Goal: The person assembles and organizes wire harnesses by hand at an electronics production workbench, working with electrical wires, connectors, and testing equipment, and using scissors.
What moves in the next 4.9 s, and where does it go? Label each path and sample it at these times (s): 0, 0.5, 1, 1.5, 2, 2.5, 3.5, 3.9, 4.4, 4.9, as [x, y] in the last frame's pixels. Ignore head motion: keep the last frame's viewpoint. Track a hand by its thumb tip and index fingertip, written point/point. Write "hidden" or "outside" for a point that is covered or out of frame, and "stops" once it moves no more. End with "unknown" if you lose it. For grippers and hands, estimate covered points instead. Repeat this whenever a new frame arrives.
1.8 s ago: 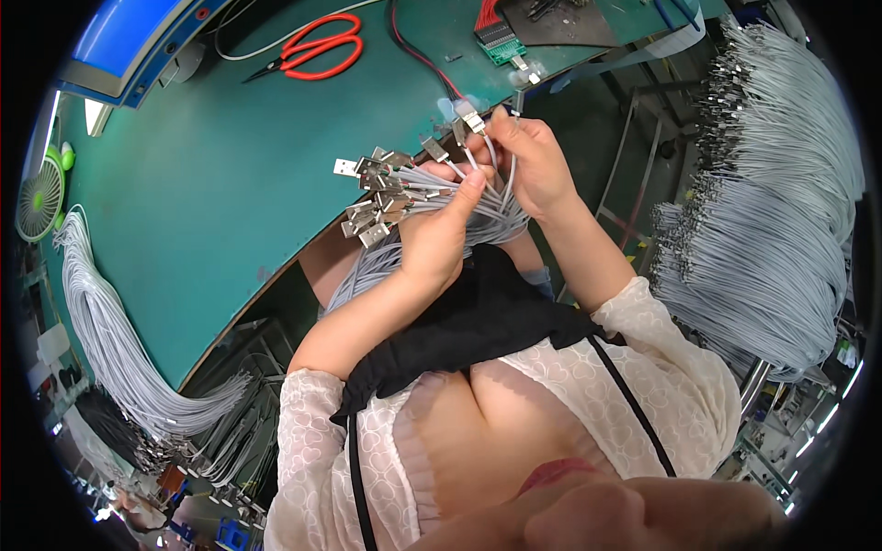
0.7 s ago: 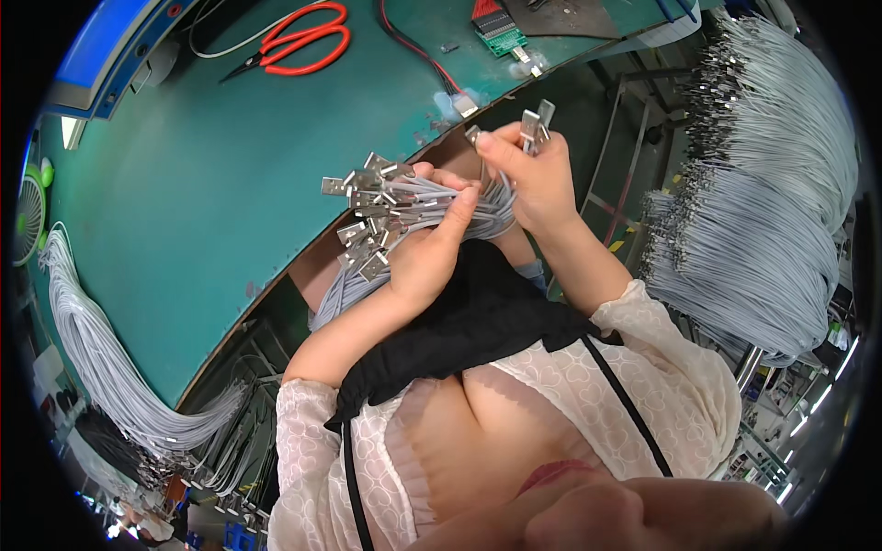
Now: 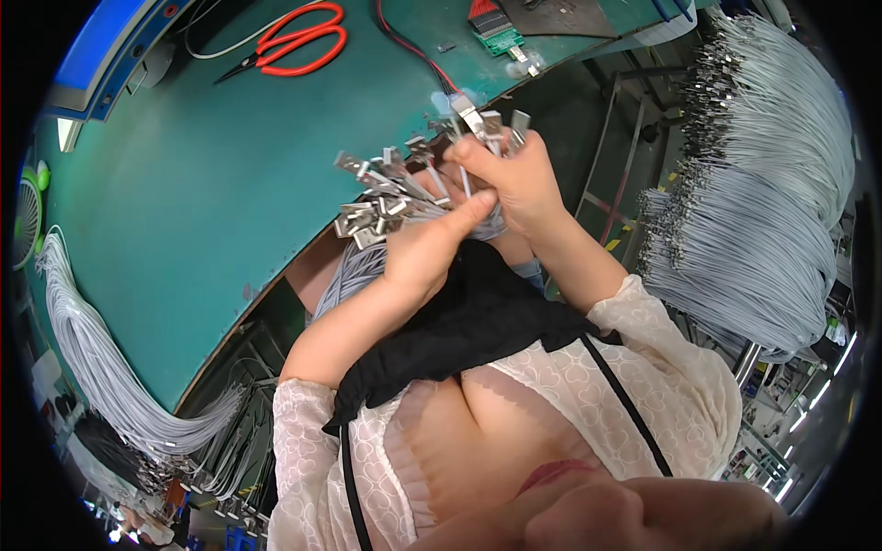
bundle of gray USB cables: [430, 204] [429, 205] [435, 210] [432, 197] [431, 205] [437, 210] [451, 217] [440, 202] [437, 215] [437, 215]
left hand: [486, 191]/[470, 182] [473, 196]/[454, 182] [481, 202]/[466, 201] [481, 188]/[467, 180] [475, 188]/[469, 186] [448, 183]/[457, 188] [505, 220]/[492, 202] [477, 193]/[473, 181] [475, 197]/[459, 198] [471, 201]/[463, 197]
right hand: [463, 140]/[462, 157] [490, 124]/[491, 140] [463, 142]/[461, 155] [486, 119]/[485, 138] [484, 130]/[483, 142] [461, 140]/[462, 152] [491, 138]/[484, 156] [488, 123]/[484, 142] [480, 144]/[476, 152] [483, 119]/[480, 124]

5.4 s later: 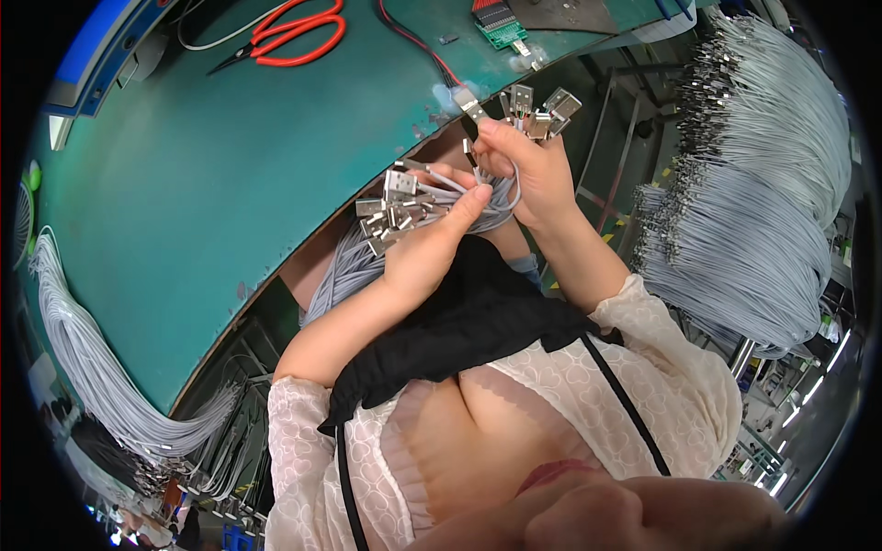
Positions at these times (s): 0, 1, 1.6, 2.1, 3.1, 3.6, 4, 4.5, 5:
left hand: [487, 197]/[471, 187] [482, 186]/[455, 183] [478, 190]/[454, 172] [482, 198]/[468, 198] [481, 188]/[459, 184] [475, 175]/[461, 172] [482, 184]/[475, 179] [485, 189]/[472, 184] [482, 190]/[463, 188]
right hand: [488, 126]/[488, 141] [490, 121]/[489, 124] [491, 124]/[491, 132] [470, 128]/[469, 137] [494, 127]/[493, 130] [477, 115]/[476, 119] [485, 125]/[487, 124] [482, 135]/[485, 137] [483, 110]/[481, 118]

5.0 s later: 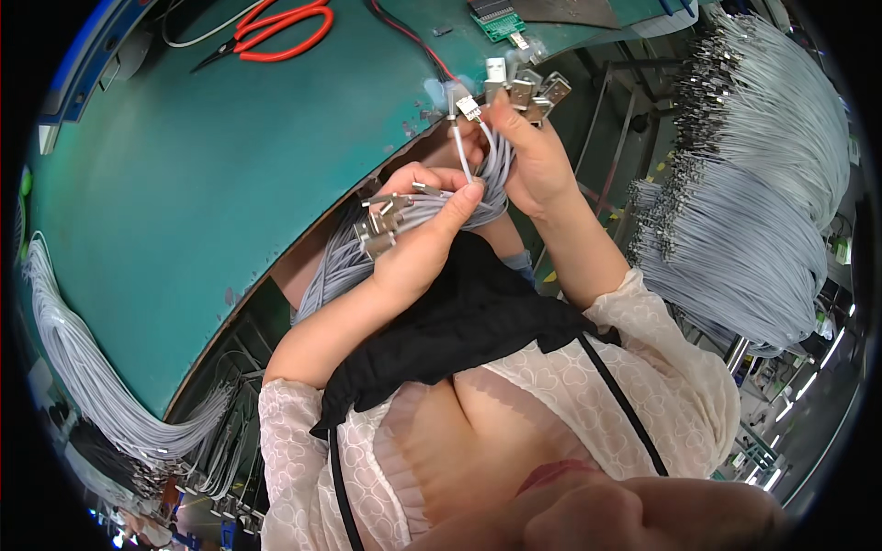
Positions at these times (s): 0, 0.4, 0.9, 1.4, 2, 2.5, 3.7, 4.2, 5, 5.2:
bundle of gray USB cables: [433, 205] [441, 219] [435, 197] [432, 198] [436, 197] [439, 201] [434, 212] [429, 211] [472, 205] [472, 207]
left hand: [476, 189]/[455, 187] [491, 209]/[474, 203] [482, 183]/[466, 184] [476, 180]/[462, 180] [471, 189]/[456, 182] [480, 192]/[459, 196] [475, 198]/[444, 210] [476, 189]/[450, 206] [472, 181]/[462, 178] [469, 170]/[458, 172]
right hand: [477, 106]/[474, 114] [481, 134]/[482, 136] [466, 124]/[468, 126] [486, 112]/[482, 107] [487, 122]/[496, 114] [482, 132]/[486, 123] [479, 141]/[471, 147] [486, 106]/[482, 121] [477, 114]/[474, 131] [462, 122]/[457, 137]

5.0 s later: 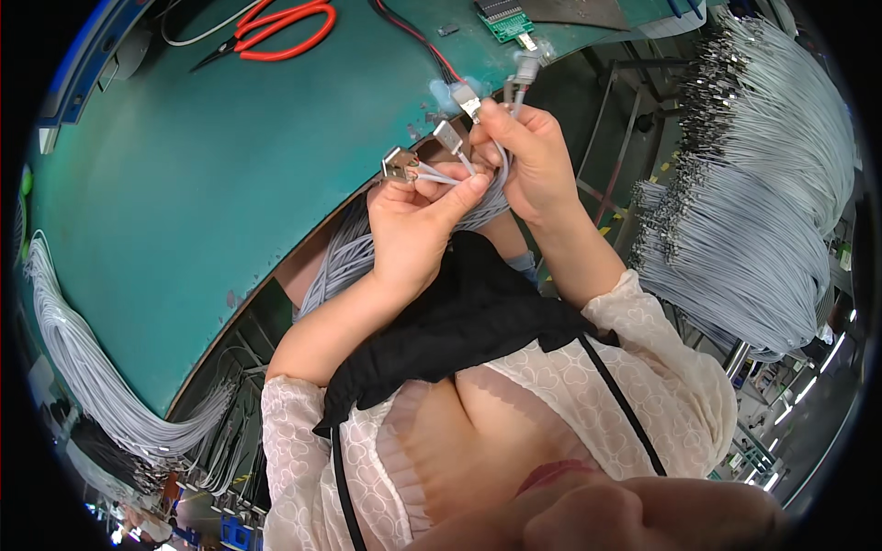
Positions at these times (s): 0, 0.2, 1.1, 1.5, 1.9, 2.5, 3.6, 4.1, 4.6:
bundle of gray USB cables: [475, 209] [476, 212] [484, 212] [489, 206] [489, 205] [428, 226] [485, 181] [425, 188] [414, 196]
left hand: [476, 185]/[465, 181] [473, 173]/[462, 176] [482, 197]/[460, 215] [482, 199]/[455, 221] [478, 194]/[463, 198] [395, 164]/[394, 150] [534, 198]/[532, 192] [490, 175]/[475, 141] [461, 178]/[444, 146]
right hand: [482, 116]/[479, 134] [466, 125]/[461, 140] [475, 132]/[465, 140] [487, 117]/[490, 140] [478, 133]/[475, 149] [508, 97]/[495, 122] [602, 133]/[599, 122] [552, 137]/[540, 124] [457, 157]/[457, 143]

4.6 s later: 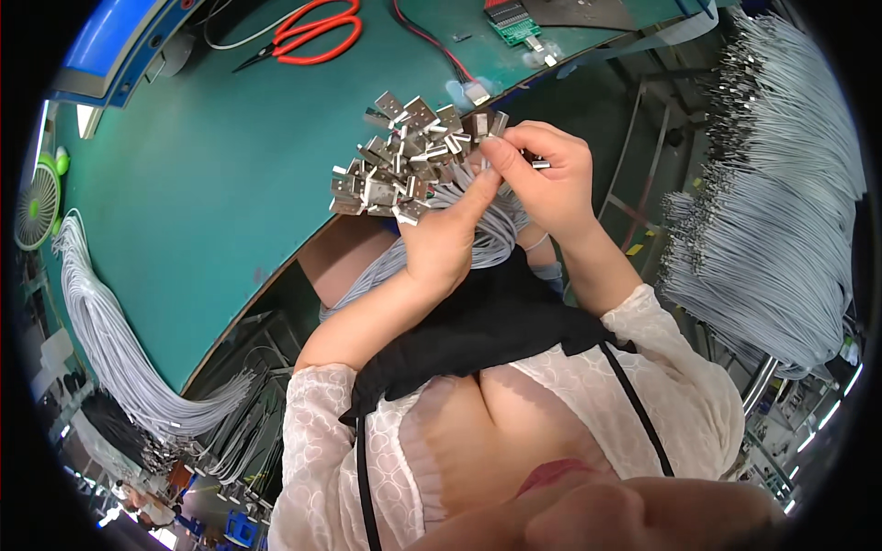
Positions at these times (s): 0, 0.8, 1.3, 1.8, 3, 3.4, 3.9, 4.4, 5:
bundle of gray USB cables: [448, 193] [454, 196] [462, 193] [461, 188] [463, 195] [460, 198] [469, 211] [470, 213] [459, 197]
left hand: [491, 176]/[475, 146] [507, 178]/[493, 155] [517, 186]/[500, 158] [494, 169]/[495, 149] [503, 184]/[504, 169] [503, 184]/[495, 171] [510, 219]/[502, 205] [514, 212]/[511, 206] [498, 183]/[498, 157]
right hand: [487, 157]/[487, 144] [504, 122]/[514, 138] [507, 119]/[519, 140] [481, 140]/[481, 146] [497, 126]/[493, 142] [510, 122]/[505, 143] [486, 134]/[477, 148] [511, 132]/[504, 144] [506, 117]/[503, 135]

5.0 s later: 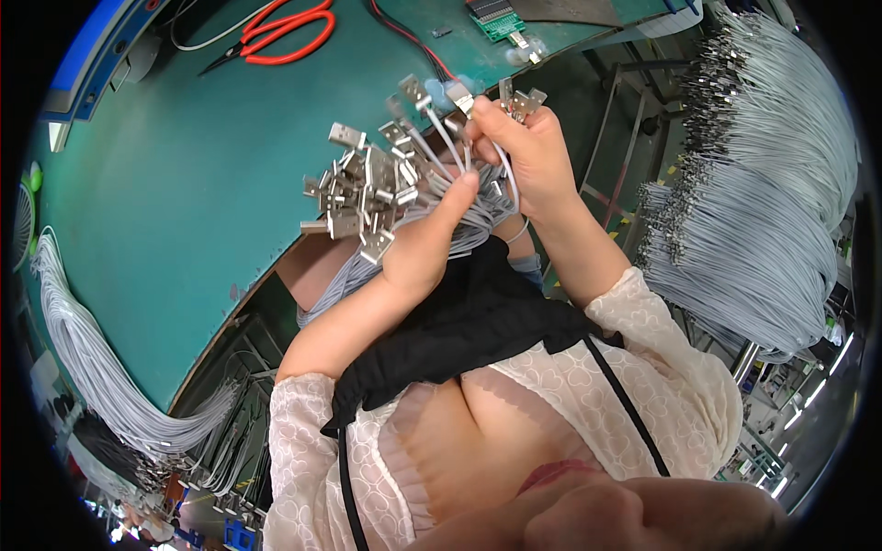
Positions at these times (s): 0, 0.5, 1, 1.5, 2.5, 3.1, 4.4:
left hand: [470, 183]/[470, 155] [471, 183]/[465, 170] [476, 200]/[476, 195] [476, 187]/[466, 158] [484, 199]/[478, 175] [471, 165]/[472, 142] [480, 184]/[468, 172]
right hand: [478, 114]/[475, 132] [489, 129]/[487, 145] [455, 128]/[456, 148] [478, 106]/[475, 128] [460, 133]/[466, 149] [457, 122]/[459, 128] [478, 111]/[483, 112]

